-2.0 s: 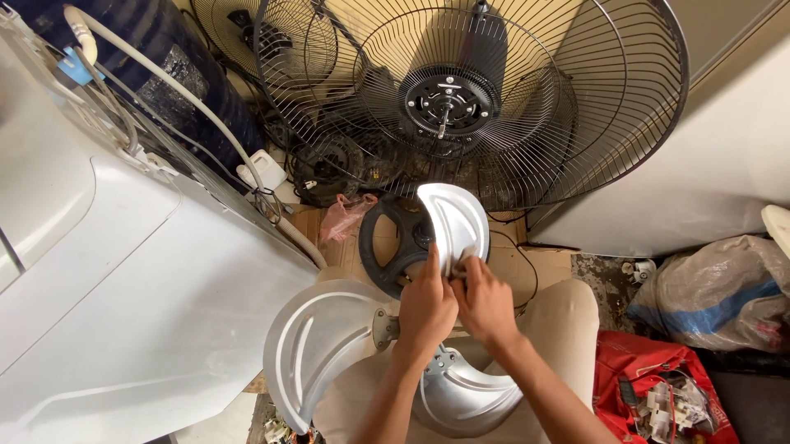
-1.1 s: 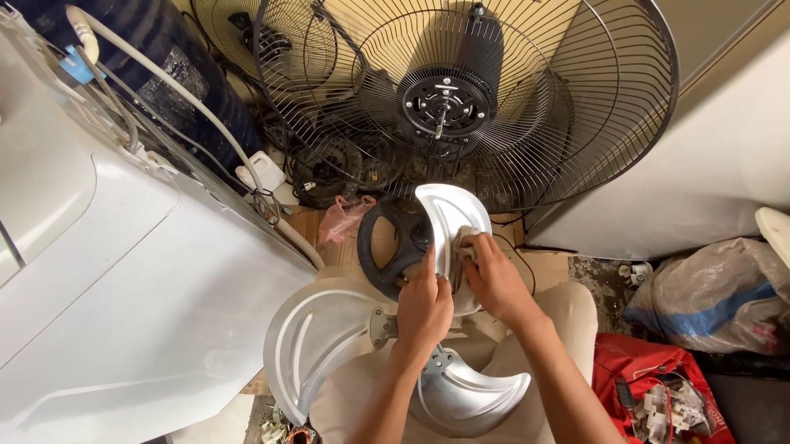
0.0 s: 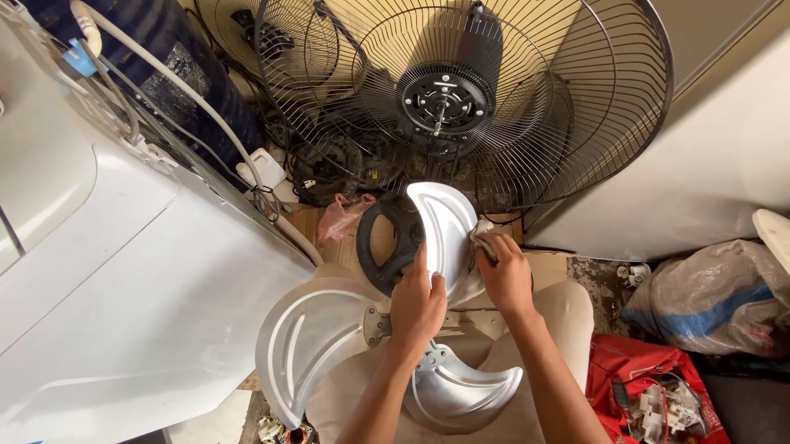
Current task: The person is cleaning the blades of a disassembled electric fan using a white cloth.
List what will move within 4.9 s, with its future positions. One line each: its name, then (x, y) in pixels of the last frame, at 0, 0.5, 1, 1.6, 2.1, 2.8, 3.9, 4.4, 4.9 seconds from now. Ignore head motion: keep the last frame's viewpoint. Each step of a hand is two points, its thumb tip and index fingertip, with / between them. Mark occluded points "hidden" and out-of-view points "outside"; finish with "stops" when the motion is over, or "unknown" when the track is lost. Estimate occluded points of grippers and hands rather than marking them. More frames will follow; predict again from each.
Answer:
silver three-blade fan propeller: (413, 322) (415, 324) (416, 324) (420, 324) (422, 326) (425, 321) (433, 323) (425, 318) (412, 317)
white cloth: (481, 244) (482, 240) (486, 253) (491, 230) (492, 221) (483, 189) (500, 183) (480, 251) (469, 251)
left hand: (435, 276)/(425, 246) (436, 276)/(429, 245) (435, 276)/(431, 244) (444, 276)/(437, 246) (446, 276)/(439, 247) (452, 275)/(446, 246) (461, 279)/(459, 247) (449, 273)/(447, 243) (431, 271)/(428, 241)
right hand: (477, 251)/(476, 236) (479, 250)/(476, 236) (483, 266)/(480, 249) (492, 243)/(483, 228) (495, 235)/(484, 222) (486, 212)/(475, 200) (494, 211)/(487, 185) (485, 268)/(473, 250) (444, 263)/(429, 239)

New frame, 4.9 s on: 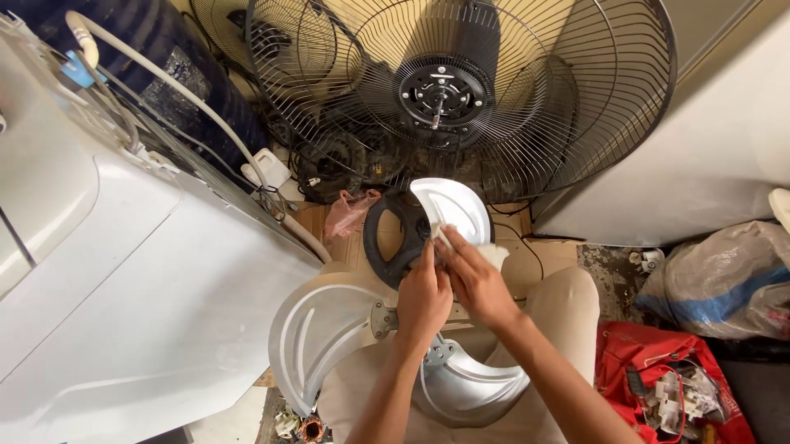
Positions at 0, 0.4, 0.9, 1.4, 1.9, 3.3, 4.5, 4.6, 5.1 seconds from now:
white cloth: (475, 250) (462, 213) (474, 217) (485, 232) (490, 255) (452, 271) (446, 180) (443, 176) (480, 244)
left hand: (438, 271)/(434, 242) (442, 273)/(438, 241) (440, 275)/(438, 241) (433, 274)/(432, 238) (422, 259)/(436, 241) (423, 235)/(433, 242) (436, 244)/(443, 234) (434, 247)/(442, 236) (459, 256)/(438, 246)
right hand: (451, 263)/(435, 240) (466, 239)/(464, 216) (482, 247)/(475, 220) (485, 259)/(482, 236) (483, 283)/(485, 263) (459, 293)/(447, 278) (446, 205)/(437, 179) (445, 206)/(433, 182) (490, 274)/(481, 251)

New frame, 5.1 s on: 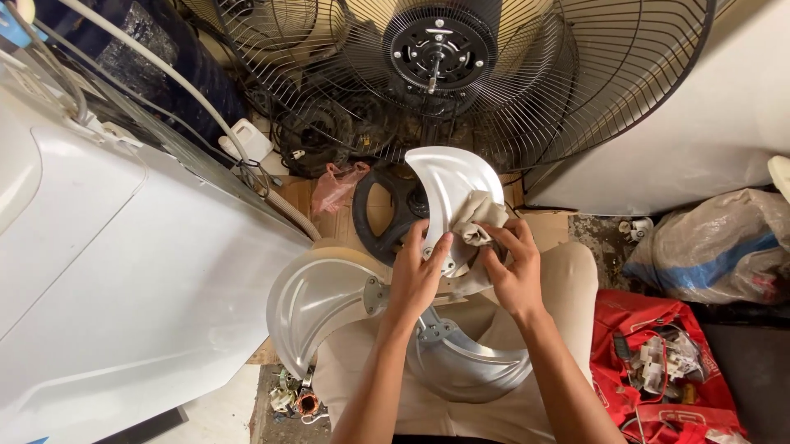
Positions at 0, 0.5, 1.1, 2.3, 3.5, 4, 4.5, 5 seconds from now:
white cloth: (476, 220) (478, 252) (560, 266) (466, 224) (458, 236) (458, 229) (467, 221) (457, 228)
left hand: (454, 232)/(432, 221) (452, 242)/(433, 225) (444, 241)/(437, 229) (445, 245)/(438, 229) (445, 228)/(434, 221) (448, 227)/(434, 211) (452, 232)/(440, 204) (451, 246)/(445, 199)
right hand: (486, 250)/(477, 227) (503, 275)/(513, 263) (558, 242)/(556, 227) (469, 233)/(461, 210) (468, 249)/(461, 222) (465, 248)/(459, 219) (475, 241)/(467, 216) (468, 252)/(458, 229)

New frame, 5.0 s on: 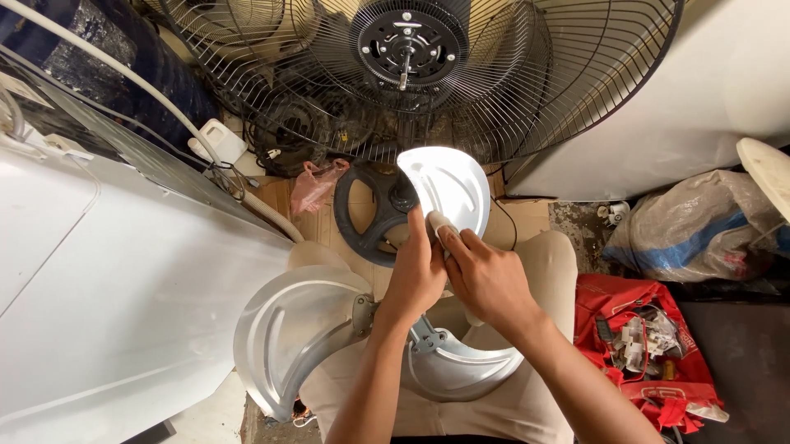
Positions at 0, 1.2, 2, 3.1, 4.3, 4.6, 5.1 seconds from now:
white cloth: (439, 229) (434, 200) (436, 197) (441, 203) (427, 177) (438, 176) (461, 187)
left hand: (434, 249)/(426, 200) (444, 252)/(433, 206) (451, 256)/(438, 209) (442, 258)/(439, 208) (443, 255)/(442, 218) (443, 252)/(437, 212) (441, 245)/(433, 209)
right hand: (453, 254)/(441, 230) (455, 228)/(442, 204) (457, 223)/(442, 188) (460, 224)/(445, 194) (440, 210)/(425, 173) (449, 204)/(441, 166) (459, 203)/(458, 166)

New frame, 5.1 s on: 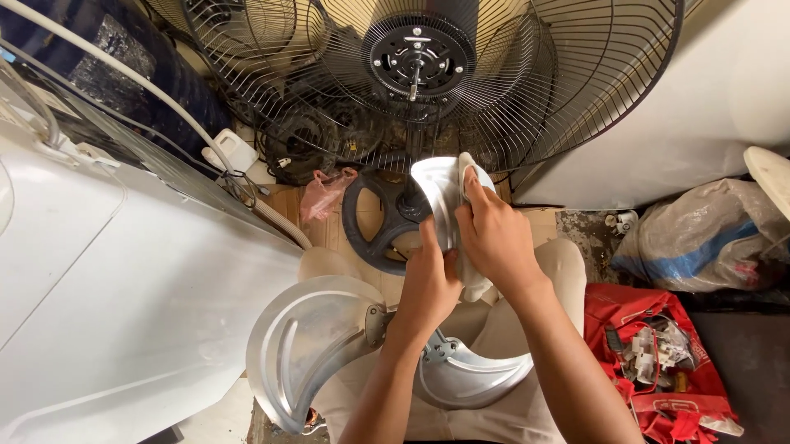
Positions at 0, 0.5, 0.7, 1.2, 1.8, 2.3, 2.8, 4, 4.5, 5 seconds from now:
white cloth: (469, 197) (476, 225) (476, 208) (483, 207) (491, 212) (490, 207) (486, 197) (499, 209) (488, 199) (494, 232)
right hand: (467, 212)/(466, 177) (481, 245)/(480, 212) (485, 234)/(478, 201) (493, 231)/(482, 202) (506, 232)/(491, 204) (504, 224)/(487, 197) (502, 218)/(484, 188) (514, 231)/(500, 209) (498, 223)/(486, 201) (501, 250)/(493, 230)

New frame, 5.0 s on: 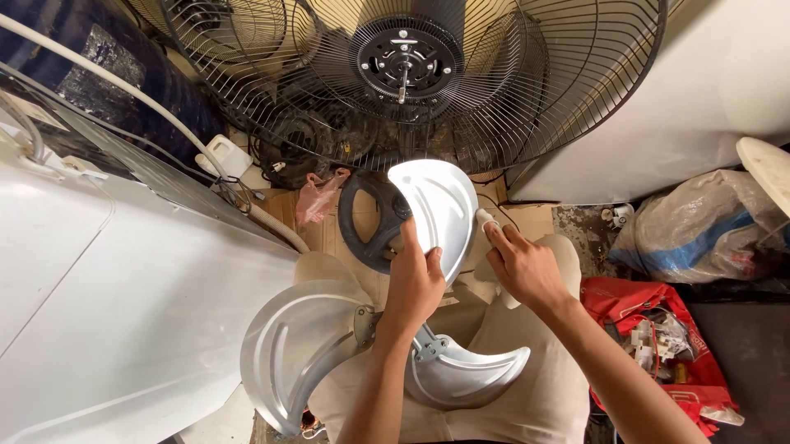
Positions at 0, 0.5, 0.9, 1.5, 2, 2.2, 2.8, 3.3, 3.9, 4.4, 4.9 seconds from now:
silver three-blade fan propeller: (405, 321) (405, 321) (399, 317) (397, 315) (403, 311) (404, 309) (381, 301) (384, 295) (442, 298) (446, 292) (449, 297)
white cloth: (488, 229) (484, 211) (473, 232) (452, 250) (431, 273) (430, 267) (514, 253) (515, 251) (411, 251) (438, 228) (424, 221)
left hand: (437, 252)/(421, 221) (438, 252)/(422, 223) (418, 237)/(402, 215) (418, 247)/(406, 209) (394, 226)/(408, 210) (383, 215)/(409, 197) (388, 211)/(369, 201) (324, 201)/(336, 191) (390, 194)/(421, 206) (340, 242)/(391, 210) (346, 234)/(389, 207)
right hand: (495, 247)/(487, 227) (486, 240)/(480, 218) (477, 252)/(470, 236) (458, 270)/(447, 246) (447, 293)/(431, 274) (450, 287)/(431, 268) (538, 234)/(517, 223) (522, 225)/(517, 212) (411, 270)/(397, 257) (431, 244)/(427, 221) (417, 260)/(402, 211)

